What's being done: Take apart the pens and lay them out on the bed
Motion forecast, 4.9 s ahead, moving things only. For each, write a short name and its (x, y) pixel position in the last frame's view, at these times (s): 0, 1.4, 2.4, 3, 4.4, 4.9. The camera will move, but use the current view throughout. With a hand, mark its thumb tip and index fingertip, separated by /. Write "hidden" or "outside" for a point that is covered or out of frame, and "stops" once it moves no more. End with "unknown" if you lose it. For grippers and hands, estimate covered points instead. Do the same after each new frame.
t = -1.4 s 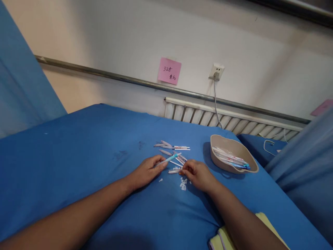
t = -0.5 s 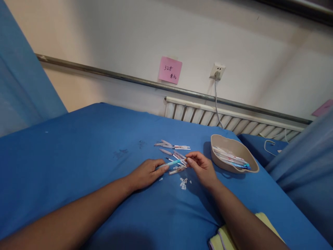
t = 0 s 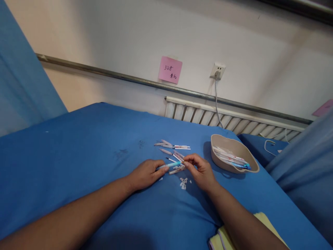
light blue pen: (172, 165) (220, 149) (237, 154) (238, 162) stops
left hand: (169, 168)/(165, 175) (218, 150)/(214, 149) (231, 155)/(228, 153) (235, 151)/(233, 152) (169, 163)/(168, 164) (173, 165)/(172, 168)
right hand: (186, 163)/(184, 161) (180, 161)/(175, 154) (177, 165)/(172, 156) (179, 162)/(173, 150) (185, 158)/(186, 160) (181, 163)/(181, 161)

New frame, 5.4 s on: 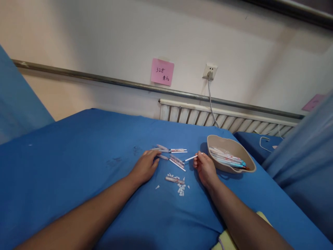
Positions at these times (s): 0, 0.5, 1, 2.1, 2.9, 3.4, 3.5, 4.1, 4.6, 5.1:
white patterned pen barrel: (175, 181) (175, 181) (175, 181) (175, 181) (175, 181) (175, 181) (175, 181) (173, 182) (174, 181) (189, 162)
white pen refill: (191, 158) (189, 159) (185, 159) (184, 159) (173, 167) (175, 164) (170, 157) (162, 151) (168, 153) (170, 155)
translucent pen grip section: (163, 157) (162, 161) (166, 163) (166, 164) (166, 167) (168, 170) (166, 164) (162, 161) stops
left hand: (160, 160)/(164, 155) (161, 163)/(162, 161) (166, 163)/(168, 162) (166, 167)/(168, 161) (169, 169)/(171, 163) (170, 172)/(172, 171) (168, 167)/(169, 165) (166, 161)/(164, 157) (167, 161)/(168, 158) (167, 163)/(169, 161)
right hand: (198, 151)/(197, 155) (194, 153)/(191, 158) (193, 155)/(191, 157) (194, 156)/(192, 158) (181, 165)/(175, 167) (182, 165)/(177, 163) (184, 163)/(181, 165) (176, 184)/(173, 180) (177, 183)/(173, 178) (186, 162)/(188, 155)

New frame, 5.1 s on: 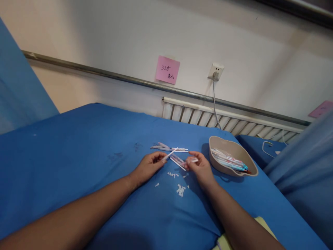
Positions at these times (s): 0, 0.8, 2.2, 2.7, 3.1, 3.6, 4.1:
white patterned pen barrel: (190, 161) (193, 159) (180, 170) (181, 168) (178, 165) stops
white pen refill: (172, 153) (175, 160) hidden hidden hidden hidden hidden
translucent pen grip section: (165, 159) (165, 163) (166, 168) (170, 164) (168, 160) (168, 165) (169, 164)
left hand: (168, 161)/(170, 159) (169, 165)/(174, 163) (171, 167)/(174, 165) (169, 161)/(168, 161) stops
right hand: (187, 161)/(189, 154) (194, 156)/(195, 154) (179, 172)/(178, 171) (180, 169)/(179, 169) stops

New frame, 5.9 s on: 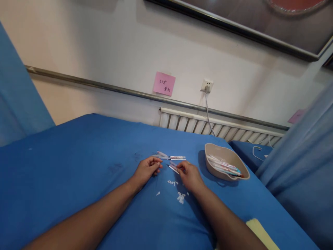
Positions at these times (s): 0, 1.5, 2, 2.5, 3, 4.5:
white pen refill: (173, 169) (176, 166) (180, 164) (184, 162) (184, 161) (170, 158)
translucent pen grip section: hidden (159, 156) (159, 161) (164, 164) stops
left hand: (162, 163)/(162, 162) (158, 164)/(163, 158) (157, 164)/(157, 165) (164, 164)/(168, 165) stops
right hand: (179, 169)/(177, 168) (181, 166)/(179, 167) (183, 163)/(183, 164) (188, 158)/(186, 161) (190, 158)/(187, 160) (179, 169)/(176, 168)

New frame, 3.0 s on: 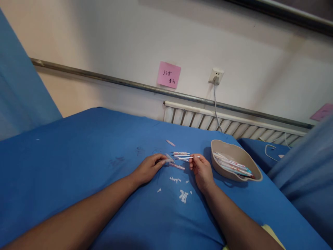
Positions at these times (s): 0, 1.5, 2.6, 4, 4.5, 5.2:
white pen refill: (187, 158) (172, 155) (172, 158) hidden hidden hidden
white and pink pen barrel: (177, 167) (178, 162) (187, 160) (179, 165) stops
right hand: (194, 155)/(191, 157) (182, 166)/(179, 165) (192, 157)/(192, 161) (183, 163)/(183, 167) (180, 166)/(179, 168) (180, 166)/(179, 168)

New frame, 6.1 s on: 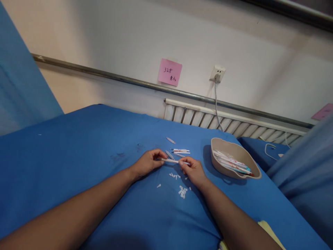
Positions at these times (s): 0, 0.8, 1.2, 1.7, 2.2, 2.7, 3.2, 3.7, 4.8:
translucent pen grip section: (166, 160) (168, 162) (168, 161) (180, 152) hidden hidden hidden hidden hidden
white and pink pen barrel: (179, 162) (179, 163) (179, 163) (191, 154) (231, 161) hidden hidden hidden hidden
translucent pink pen grip section: (171, 140) (171, 140) (171, 140) (171, 140) (171, 140) (171, 140) (170, 147) (168, 154) (172, 150)
translucent blue pen grip section: (170, 155) (170, 155) (170, 155) (170, 155) (170, 155) (170, 155) (170, 155) (170, 155) (165, 162)
left hand: (167, 162)/(166, 158) (168, 163)/(166, 161) (167, 160)/(167, 161) (167, 158)/(168, 157) (168, 161)/(168, 160) (163, 156)/(164, 156) (159, 155)/(161, 155) (161, 159)/(167, 155) (165, 164)/(166, 162)
right hand: (179, 162)/(178, 165) (179, 162)/(179, 165) (179, 162)/(179, 164) (195, 159)/(191, 157) (238, 162)/(236, 163) (178, 146)/(179, 145) (173, 150)/(172, 150) (184, 154)/(182, 152) (186, 164)/(183, 163)

